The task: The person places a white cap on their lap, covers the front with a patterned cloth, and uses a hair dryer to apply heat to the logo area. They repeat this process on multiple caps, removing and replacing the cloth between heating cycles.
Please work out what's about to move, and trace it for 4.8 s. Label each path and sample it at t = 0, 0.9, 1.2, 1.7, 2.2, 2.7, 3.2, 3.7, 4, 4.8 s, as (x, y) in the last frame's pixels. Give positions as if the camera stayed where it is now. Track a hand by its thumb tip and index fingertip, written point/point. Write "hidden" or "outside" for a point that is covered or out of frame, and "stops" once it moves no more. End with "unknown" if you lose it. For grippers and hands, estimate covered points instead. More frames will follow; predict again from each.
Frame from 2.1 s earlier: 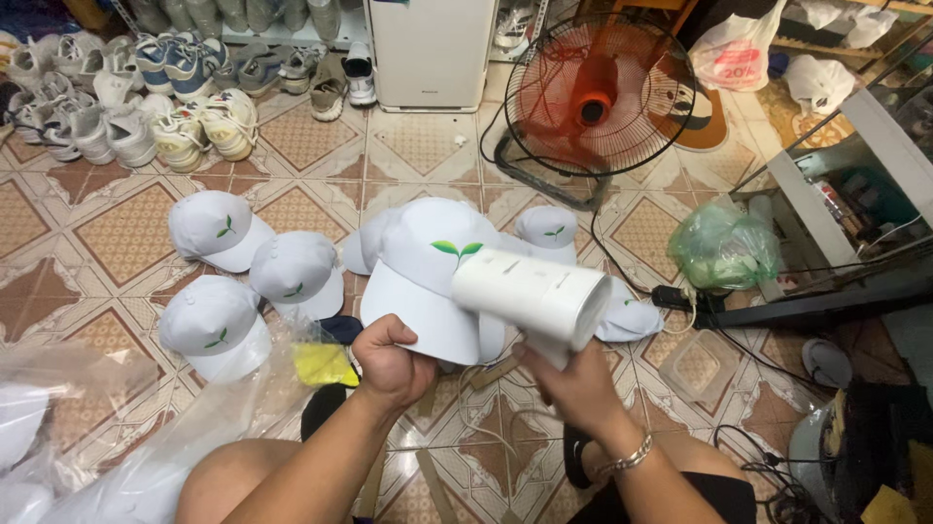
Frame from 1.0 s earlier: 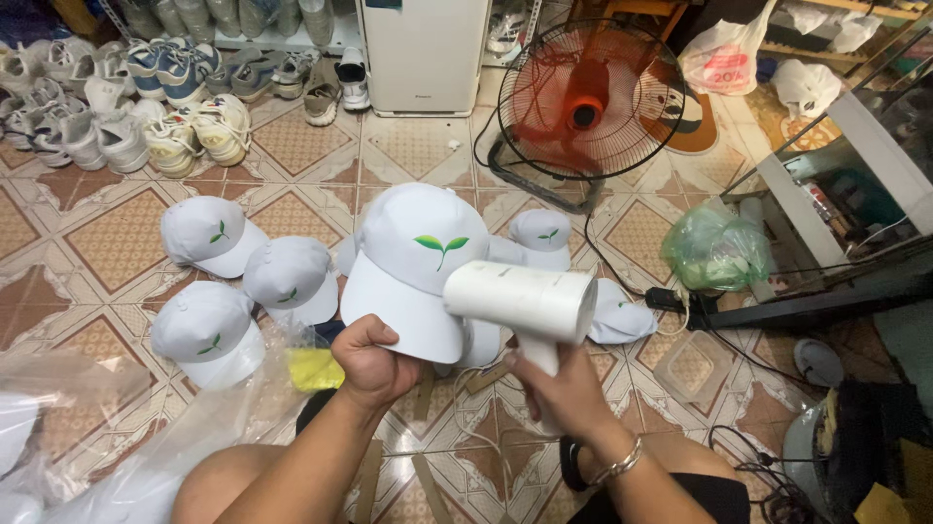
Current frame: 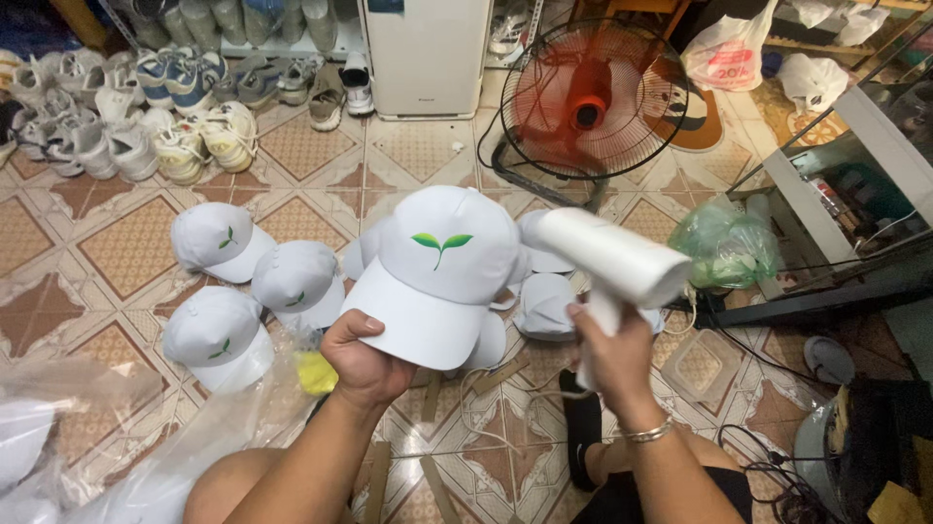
white cap with green sprout logo: (436, 274) outside outside outside outside outside outside (404, 356) (386, 264) (403, 271)
white handheld dryer: (612, 263) (740, 280) (846, 465) outside outside outside outside (725, 380) (581, 285) (550, 289)
green striped watermelon plush: hidden hidden outside outside outside outside outside (466, 410) hidden hidden
left hand: (371, 322)/(405, 269) outside outside outside outside outside outside (367, 382)/(382, 350) (378, 292)/(376, 272) (427, 324)/(438, 322)
right hand: (571, 308)/(583, 305) (662, 330)/(690, 310) (722, 501)/(758, 475) outside outside outside outside (669, 442)/(668, 401) (547, 337)/(558, 321) (524, 348)/(534, 320)

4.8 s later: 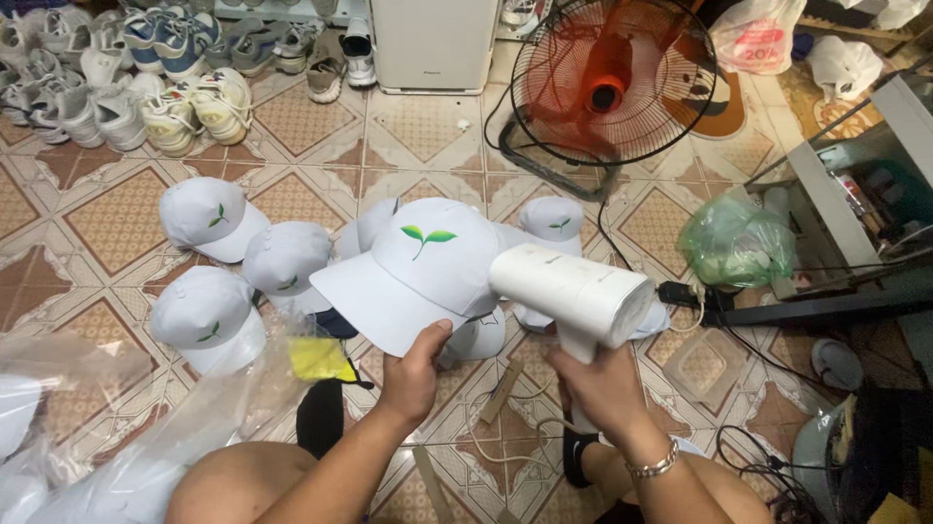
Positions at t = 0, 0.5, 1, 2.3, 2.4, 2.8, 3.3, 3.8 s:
white handheld dryer: (570, 297) (543, 326) (569, 298) (533, 329) (546, 314) (554, 310) (551, 320) (523, 344)
left hand: (439, 327)/(450, 326) (447, 330)/(456, 322) (454, 338)/(465, 322) (447, 348)/(458, 341) (449, 352)/(460, 345) (450, 351)/(460, 337) (430, 332)/(448, 315) (427, 332)/(450, 318)
right hand: (540, 358)/(551, 329) (539, 373)/(546, 346) (540, 362)/(544, 342) (526, 376)/(536, 350) (529, 375)/(536, 348) (532, 371)/(536, 351) (525, 381)/(535, 352) (521, 385)/(530, 351)

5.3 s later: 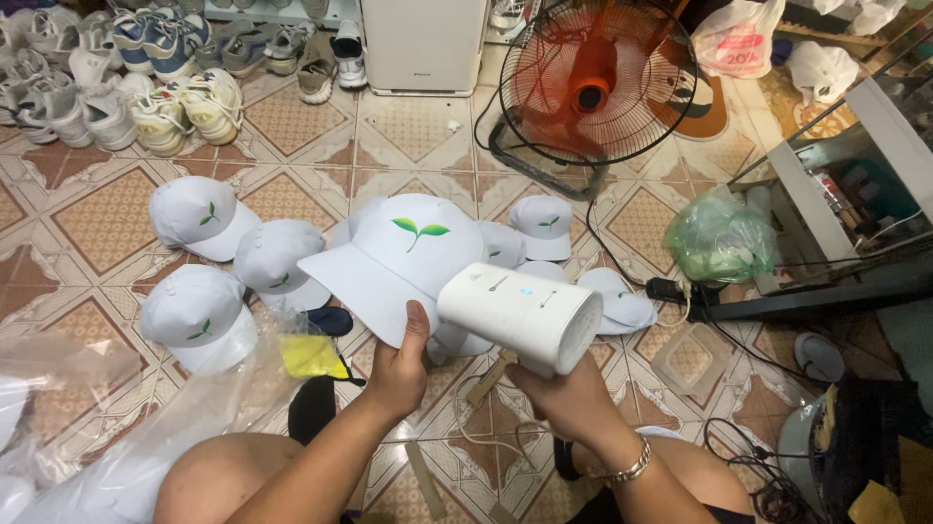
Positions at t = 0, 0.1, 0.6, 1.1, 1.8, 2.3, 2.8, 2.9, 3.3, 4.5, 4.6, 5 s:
white cap with green sprout logo: (398, 263) (400, 263) (407, 264) (414, 269) (418, 273) (416, 267) stops
white handheld dryer: (519, 317) (540, 295) (542, 299) (532, 315) (535, 314) (549, 293) (526, 321) (542, 302) (536, 306) (553, 294) (546, 306) (538, 312)
left hand: (414, 306)/(440, 289) (423, 309)/(445, 292) (429, 306)/(450, 295) (434, 310)/(451, 297) (439, 313)/(454, 300) stops
right hand: (517, 362)/(527, 337) (522, 353)/(532, 333) (530, 357)/(536, 326) (533, 363)/(537, 332) (541, 359)/(540, 328) (542, 353)/(543, 321) (540, 359)/(539, 319) (544, 355)/(543, 327) (543, 356)/(536, 326) (546, 356)/(545, 329) (546, 357)/(543, 330) (543, 360)/(544, 321)

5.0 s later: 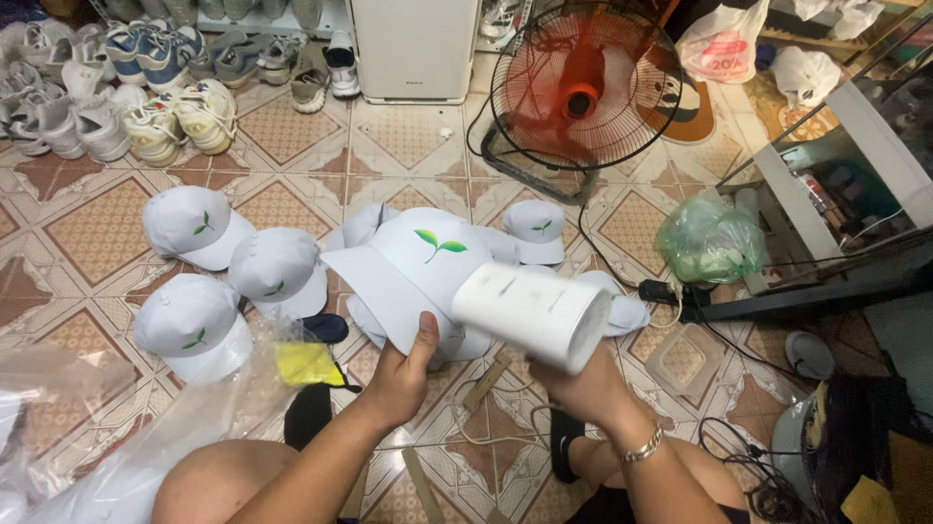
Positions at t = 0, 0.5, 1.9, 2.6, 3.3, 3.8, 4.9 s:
white cap with green sprout logo: (411, 271) (413, 274) (408, 268) (416, 271) (421, 273) (418, 273) (478, 295)
white handheld dryer: (532, 316) (524, 329) (526, 319) (536, 306) (545, 296) (528, 313) (662, 281)
left hand: (429, 317)/(451, 306) (432, 319)/(453, 308) (425, 317)/(450, 304) (438, 318)/(448, 303) (443, 324)/(455, 303) (449, 327)/(457, 317) (445, 352)/(467, 330)
right hand: (537, 363)/(538, 324) (535, 368)/(533, 332) (527, 369)/(532, 334) (530, 365)/(535, 334) (536, 352)/(538, 323) (534, 363)/(530, 334) (602, 293)/(598, 296)

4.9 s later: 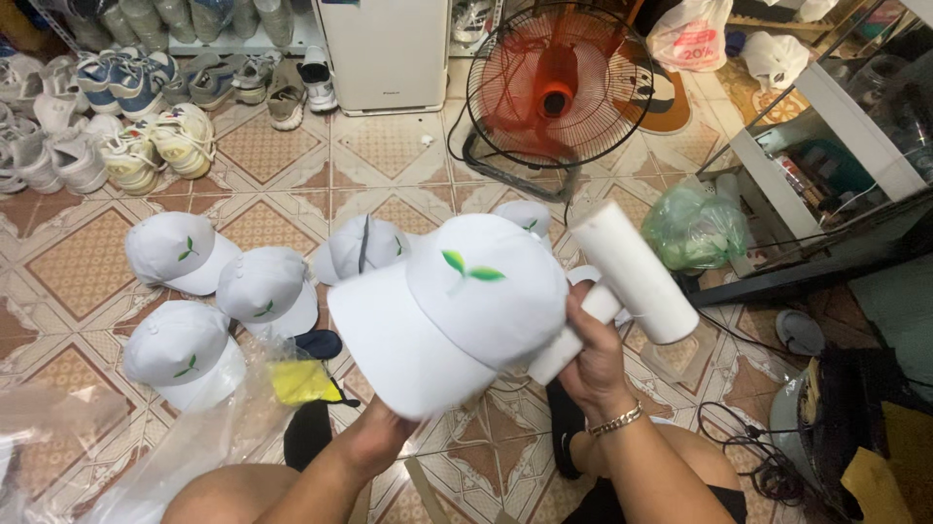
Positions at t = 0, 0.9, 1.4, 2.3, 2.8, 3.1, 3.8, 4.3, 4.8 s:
white cap with green sprout logo: (452, 309) (407, 281) (412, 286) (429, 297) (427, 297) (431, 303) (424, 308) stops
white handheld dryer: (627, 279) (516, 295) (507, 308) (526, 304) (496, 346) (497, 344) (510, 325) (497, 349) (519, 309)
green striped watermelon plush: hidden (359, 265) (364, 276) (380, 283) (381, 296) (386, 300) (381, 298) stops
left hand: (421, 369)/(445, 344) (416, 359)/(419, 349) (418, 373)/(424, 345) (418, 390)/(428, 348) (421, 401)/(432, 362) (418, 401)/(433, 360) (415, 400)/(430, 359) (417, 397)/(430, 351) (418, 393)/(429, 356)
right hand: (571, 296)/(567, 299) (495, 342)/(506, 330) (493, 355)/(499, 334) (530, 364)/(522, 330) (510, 371)/(503, 321) (517, 378)/(510, 334) (516, 366)/(508, 333) (520, 370)/(510, 331) (528, 358)/(522, 322)

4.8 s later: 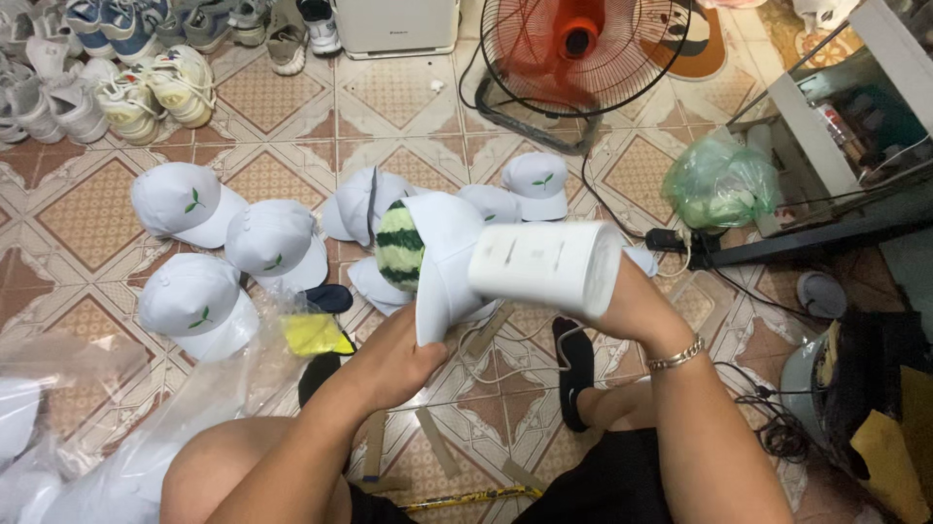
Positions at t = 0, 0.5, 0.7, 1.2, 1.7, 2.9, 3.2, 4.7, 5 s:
white handheld dryer: (545, 266) (602, 215) (605, 212) (571, 226) (564, 240) (562, 253) (564, 254) (531, 273) (545, 260)
green striped watermelon plush: (398, 246) (389, 224) (385, 222) (396, 236) (397, 233) (399, 230) (394, 224) (395, 252) (402, 258)
left hand: (439, 348)/(450, 311) (426, 334)/(439, 334) (429, 334)/(438, 336) (445, 342)/(451, 323) (443, 345)/(449, 319) (440, 349)/(446, 326) (434, 349)/(441, 316) (447, 348)/(454, 308) (448, 354)/(455, 321)
right hand: (552, 317)/(547, 279) (578, 270)/(579, 252) (591, 264)/(578, 253) (562, 286)/(549, 275) (572, 295)/(559, 287) (577, 305)/(570, 282) (580, 310)/(572, 284) (544, 333)/(544, 309) (550, 324)/(551, 307)

